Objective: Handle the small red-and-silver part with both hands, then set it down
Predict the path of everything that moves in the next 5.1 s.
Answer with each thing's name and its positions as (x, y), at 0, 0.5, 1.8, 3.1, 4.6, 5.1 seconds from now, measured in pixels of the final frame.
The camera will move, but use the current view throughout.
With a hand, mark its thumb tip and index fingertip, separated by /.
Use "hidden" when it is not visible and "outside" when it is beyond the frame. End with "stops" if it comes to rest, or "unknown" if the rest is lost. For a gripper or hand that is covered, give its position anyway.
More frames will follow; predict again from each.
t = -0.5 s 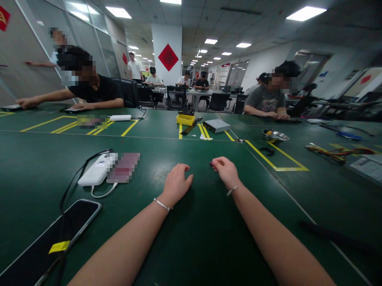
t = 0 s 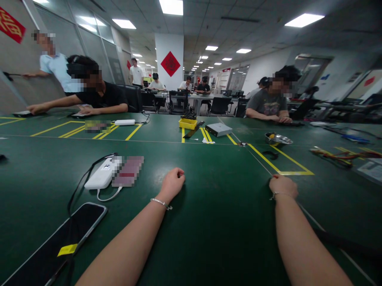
left hand: (182, 176)/(184, 175) (184, 177)/(185, 175) (194, 187)/(195, 179) (192, 176)/(192, 173) (195, 182)/(196, 178) (195, 181)/(196, 178)
right hand: (273, 180)/(272, 177) (260, 172)/(264, 167) (273, 181)/(274, 181) (259, 175)/(264, 171) (204, 174)/(202, 175) (203, 176)/(204, 174)

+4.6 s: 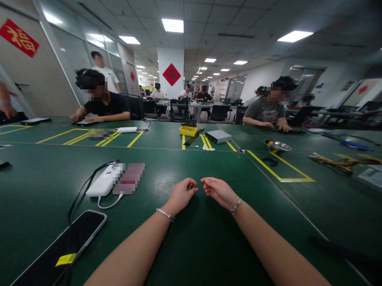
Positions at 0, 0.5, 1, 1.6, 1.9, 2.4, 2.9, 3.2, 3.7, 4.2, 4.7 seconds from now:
small red plastic piece: (204, 183) (203, 185) (204, 185) (203, 185) (200, 183) (196, 179) (197, 182) (201, 182) (271, 183) (272, 185) (274, 186)
small silver metal piece: hidden hidden (195, 181) (197, 183) (197, 183) (194, 181) (196, 183) (199, 184) (224, 185) (249, 186) (273, 187)
left hand: (196, 189)/(196, 185) (196, 188)/(196, 185) (196, 183)/(199, 186) (195, 185)/(196, 182) (198, 185)/(198, 185) (195, 182)/(196, 183) (196, 185)/(195, 184) (200, 190)/(198, 182) (188, 187)/(188, 182) (189, 188)/(190, 187) (190, 189)/(191, 179)
right hand: (204, 181)/(203, 182) (204, 183)/(204, 181) (205, 179)/(203, 182) (203, 185)/(202, 180) (201, 184)/(200, 178) (197, 188)/(195, 175) (199, 182)/(196, 178) (204, 179)/(202, 176) (272, 184)/(271, 184) (269, 175)/(266, 172) (203, 190)/(199, 182)

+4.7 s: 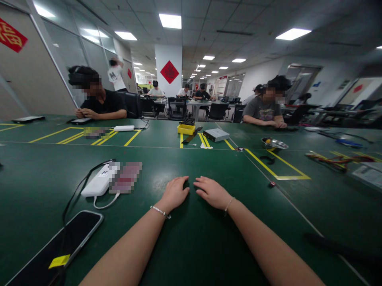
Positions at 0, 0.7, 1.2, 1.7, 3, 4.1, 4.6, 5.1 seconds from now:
small red plastic piece: (272, 184) (272, 184) (272, 184) (272, 184) (272, 184) hidden (201, 181) (199, 183)
small silver metal piece: (270, 185) hidden hidden hidden (191, 185) stops
right hand: (201, 189)/(197, 181) (269, 183)/(269, 181) (269, 182)/(269, 181) (269, 179)/(268, 179) (226, 172)/(224, 167) (207, 181)/(206, 179) (202, 178)/(202, 178) (200, 179)/(198, 185)

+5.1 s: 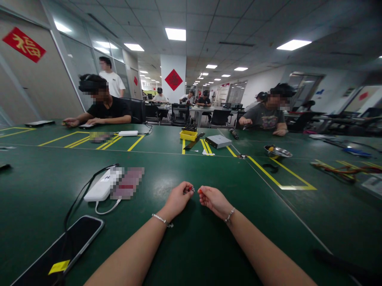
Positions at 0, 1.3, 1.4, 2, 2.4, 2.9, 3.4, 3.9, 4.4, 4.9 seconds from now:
small red plastic piece: (200, 192) hidden hidden hidden hidden (268, 193) stops
small silver metal piece: (193, 190) hidden hidden hidden hidden (267, 194) (267, 194) hidden hidden hidden
left hand: (192, 192)/(193, 189) (194, 195)/(193, 196) (195, 194)/(193, 195) (190, 194)/(191, 191) (189, 195)/(191, 192) (189, 193)/(190, 186) (194, 196)/(194, 188) (193, 198)/(193, 188) stops
right hand: (201, 187)/(199, 193) (193, 192)/(191, 196) (193, 192)/(190, 193) (264, 187)/(264, 186) (265, 191)/(265, 187) (231, 180)/(235, 171) (201, 197)/(199, 186) (265, 189)/(275, 190) (271, 190)/(273, 191) (222, 183)/(220, 182)

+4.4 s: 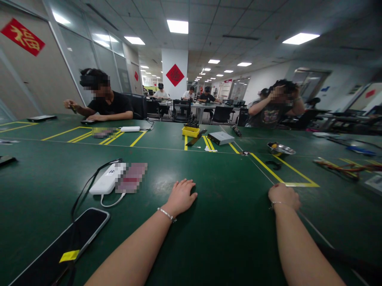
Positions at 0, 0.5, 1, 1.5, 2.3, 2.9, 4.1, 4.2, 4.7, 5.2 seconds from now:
small red plastic piece: (272, 188) (272, 188) (272, 188) (250, 186) (207, 182) (208, 186) (204, 183) (202, 183) (199, 182) (199, 186)
left hand: (196, 194)/(196, 185) (199, 194)/(198, 182) (197, 188)/(197, 184) (195, 186)/(195, 182) (197, 192)/(198, 188) (198, 186)/(199, 183) (199, 189)/(201, 186) stops
right hand: (274, 186)/(275, 187) (225, 178)/(223, 178) (223, 179)/(223, 175) (266, 188)/(263, 188) (208, 181)/(206, 179) (208, 180)/(208, 180) (206, 182)/(204, 180) (203, 183)/(202, 180) (202, 185)/(197, 181) (198, 192)/(195, 186)

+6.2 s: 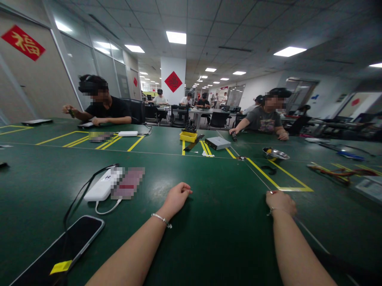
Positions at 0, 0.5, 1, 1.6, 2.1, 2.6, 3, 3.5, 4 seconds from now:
small silver metal piece: hidden hidden (273, 196) hidden hidden hidden hidden (188, 193) (188, 193)
left hand: (188, 191)/(190, 190) (189, 193)/(191, 190) (191, 196)/(193, 186) (191, 197)/(193, 190) (190, 197)/(193, 191) (190, 198)/(193, 192) (195, 203)/(193, 188) (189, 196)/(190, 192) (189, 195)/(190, 191)
right hand: (269, 192)/(272, 194) (256, 183)/(265, 177) (198, 199)/(195, 189) (270, 193)/(276, 195) (271, 194)/(271, 194) (267, 188)/(266, 187) (201, 193)/(199, 191) (219, 185)/(220, 180) (263, 193)/(263, 192)

